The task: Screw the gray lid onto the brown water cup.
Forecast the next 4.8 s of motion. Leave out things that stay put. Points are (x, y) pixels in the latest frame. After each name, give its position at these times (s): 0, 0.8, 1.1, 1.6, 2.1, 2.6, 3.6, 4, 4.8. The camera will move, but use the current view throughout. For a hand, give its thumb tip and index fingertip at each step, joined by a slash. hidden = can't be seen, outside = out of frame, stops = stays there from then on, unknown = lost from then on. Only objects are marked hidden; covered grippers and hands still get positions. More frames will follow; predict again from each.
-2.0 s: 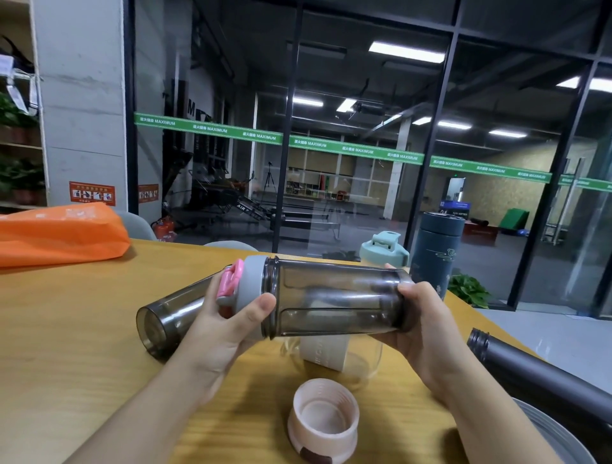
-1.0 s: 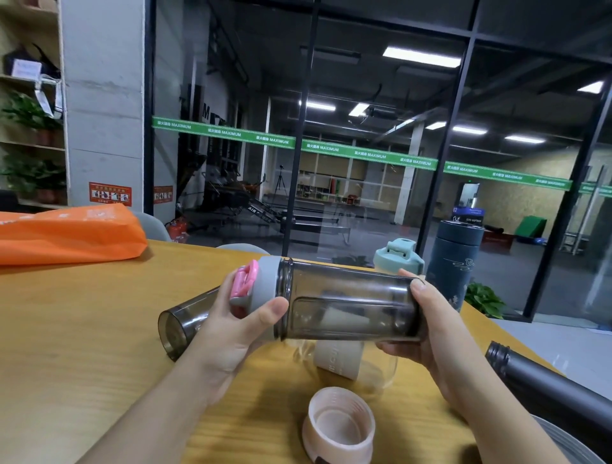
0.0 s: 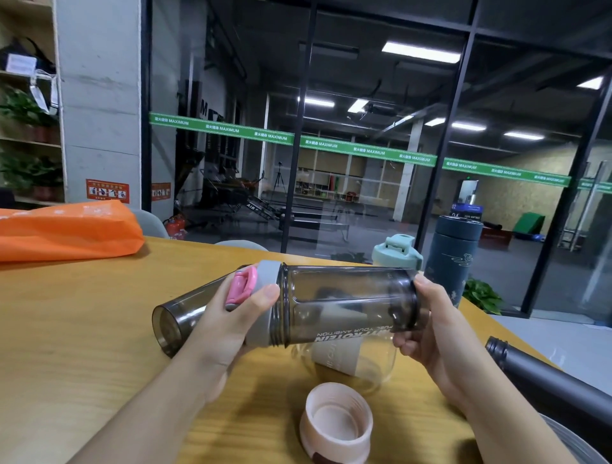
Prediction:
translucent brown shaker cup: (349, 304) (345, 300) (342, 300) stops
gray lid with pink flip cap: (257, 297) (252, 291) (249, 291) stops
left hand: (279, 291)/(267, 266) (273, 286)/(260, 264) (269, 287)/(261, 268) (272, 288)/(264, 269) (267, 290)/(258, 269) (260, 283)/(247, 259) (260, 287)/(239, 255) stops
right hand: (408, 274)/(380, 296) (407, 278)/(372, 302) (397, 290)/(367, 299) (404, 272)/(373, 286) (395, 286)/(372, 303) (395, 279)/(373, 277) (396, 279)/(370, 299) (392, 314)/(370, 280) (397, 284)/(371, 308)

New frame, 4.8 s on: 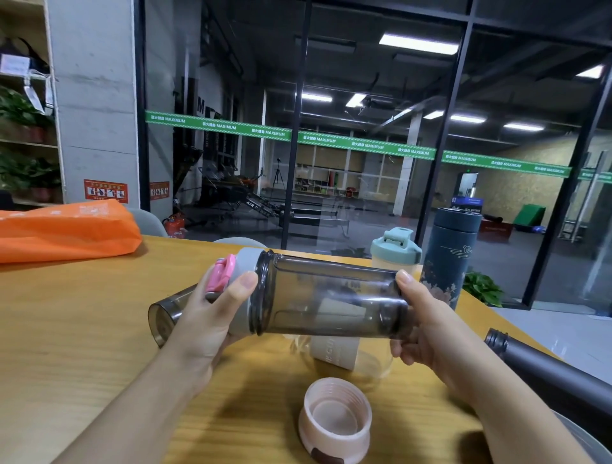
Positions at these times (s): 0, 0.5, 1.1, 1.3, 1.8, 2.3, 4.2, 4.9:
translucent brown shaker cup: (334, 296) (328, 290) (335, 294) (336, 293) (324, 288) (323, 289) (321, 290) (338, 301)
gray lid with pink flip cap: (239, 285) (233, 283) (239, 284) (241, 283) (229, 283) (229, 283) (224, 284) (242, 281)
left hand: (252, 285)/(232, 252) (241, 274)/(224, 250) (257, 279)/(249, 247) (259, 282)/(250, 253) (238, 267)/(223, 248) (235, 263)/(219, 242) (236, 262)/(226, 248) (264, 274)/(257, 243)
right hand: (394, 277)/(368, 303) (387, 313)/(376, 248) (396, 271)/(377, 300) (402, 267)/(378, 304) (380, 310)/(375, 246) (384, 300)/(370, 263) (379, 304)/(378, 247) unknown

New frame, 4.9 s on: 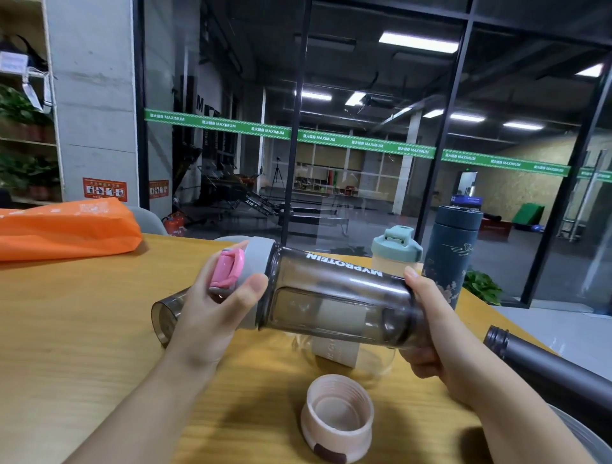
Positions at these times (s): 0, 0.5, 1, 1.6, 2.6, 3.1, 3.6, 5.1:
translucent brown shaker cup: (342, 298) (327, 287) (321, 292) (340, 296) (316, 289) (324, 293) (335, 293) (337, 297)
gray lid with pink flip cap: (247, 277) (233, 280) (227, 281) (245, 280) (226, 281) (232, 282) (242, 280) (245, 281)
left hand: (269, 271)/(261, 240) (236, 253)/(227, 239) (227, 246)/(232, 236) (249, 265)/(249, 243) (225, 252)/(231, 240) (232, 257)/(232, 239) (246, 269)/(247, 239) (266, 271)/(257, 253)

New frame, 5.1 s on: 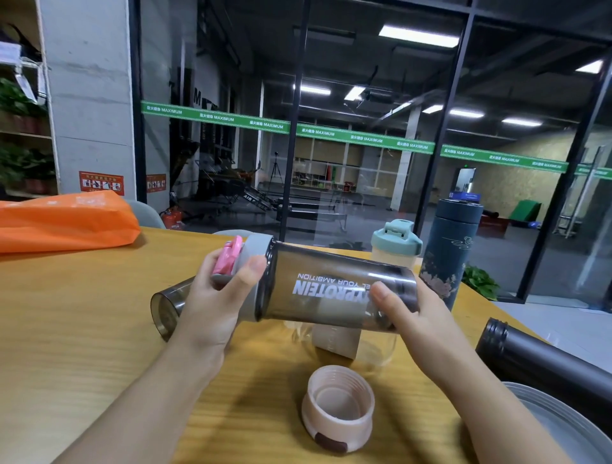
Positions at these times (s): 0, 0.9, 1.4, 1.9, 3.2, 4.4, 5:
translucent brown shaker cup: hidden hidden hidden hidden hidden (372, 263) (268, 195)
gray lid with pink flip cap: (246, 272) (228, 270) (233, 269) (232, 272) (250, 257) (332, 247) (321, 139)
left hand: (267, 261)/(257, 244) (244, 241)/(231, 231) (258, 246)/(244, 242) (239, 241)/(233, 247) (274, 279)/(246, 229) (268, 281)/(244, 221) (283, 295)/(257, 271)
right hand: (378, 291)/(368, 272) (352, 306)/(391, 222) (383, 286)/(371, 260) (365, 307)/(375, 251) (396, 261)/(389, 293) (359, 303)/(401, 229) (285, 213)/(327, 184)

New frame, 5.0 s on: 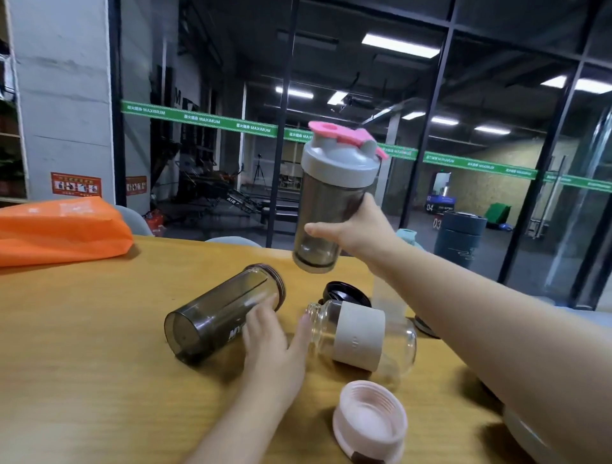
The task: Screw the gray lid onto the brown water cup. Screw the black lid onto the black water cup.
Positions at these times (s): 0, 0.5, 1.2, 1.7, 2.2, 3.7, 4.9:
translucent brown shaker cup: (325, 222) (306, 265) (299, 272) (317, 261) stops
gray lid with pink flip cap: (342, 156) (316, 212) (305, 222) stops
black shaker cup: (556, 369) (556, 369) (556, 369) (556, 369) (556, 369) (556, 369) (539, 367)
left hand: (304, 310)/(273, 286) (303, 319)/(288, 291) (309, 319)/(297, 296) (305, 317)/(284, 289) (307, 318)/(284, 288) (383, 359)/(330, 269) (386, 353)/(322, 277)
right hand: (304, 228)/(340, 197) (282, 262)/(315, 247) (280, 274)/(313, 258) (309, 284)/(340, 261) (325, 304)/(341, 294) (334, 317)/(353, 246) (480, 377)/(495, 340)

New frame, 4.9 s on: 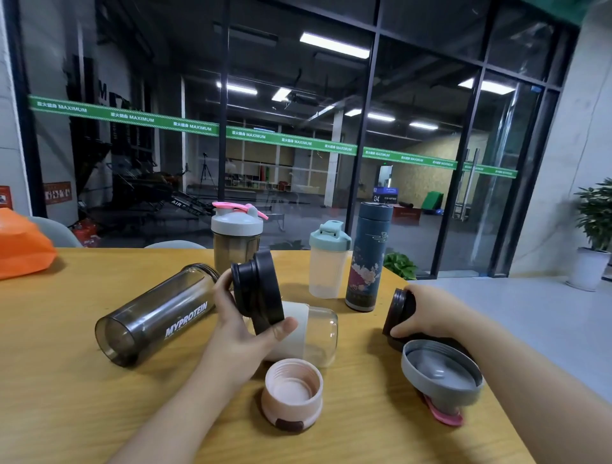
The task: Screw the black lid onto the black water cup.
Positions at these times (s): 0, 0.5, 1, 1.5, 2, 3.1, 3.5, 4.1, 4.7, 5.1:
black lid: (258, 291) (254, 286) (245, 280) (245, 276) (244, 279) (224, 277) (223, 286) (235, 277) (229, 275) (223, 276)
black shaker cup: (430, 322) (386, 251) (310, 257) (317, 269) (311, 273) (297, 280) (291, 283) (298, 282) (297, 282) (290, 276)
left hand: (299, 325)/(243, 268) (297, 320)/(238, 266) (297, 307)/(241, 270) (272, 301)/(222, 263) (279, 304)/(224, 253) (254, 305)/(215, 255) (243, 286)/(224, 275) (253, 311)/(219, 253) (253, 308)/(214, 246) (244, 294)/(209, 249)
right hand: (388, 337)/(401, 306) (345, 267)/(367, 206) (273, 285)/(302, 218) (269, 299)/(279, 240) (259, 303)/(260, 251) (328, 268)/(314, 250) (324, 297)/(322, 244) (326, 263)/(312, 263) (330, 261)/(318, 275) (332, 277)/(324, 241)

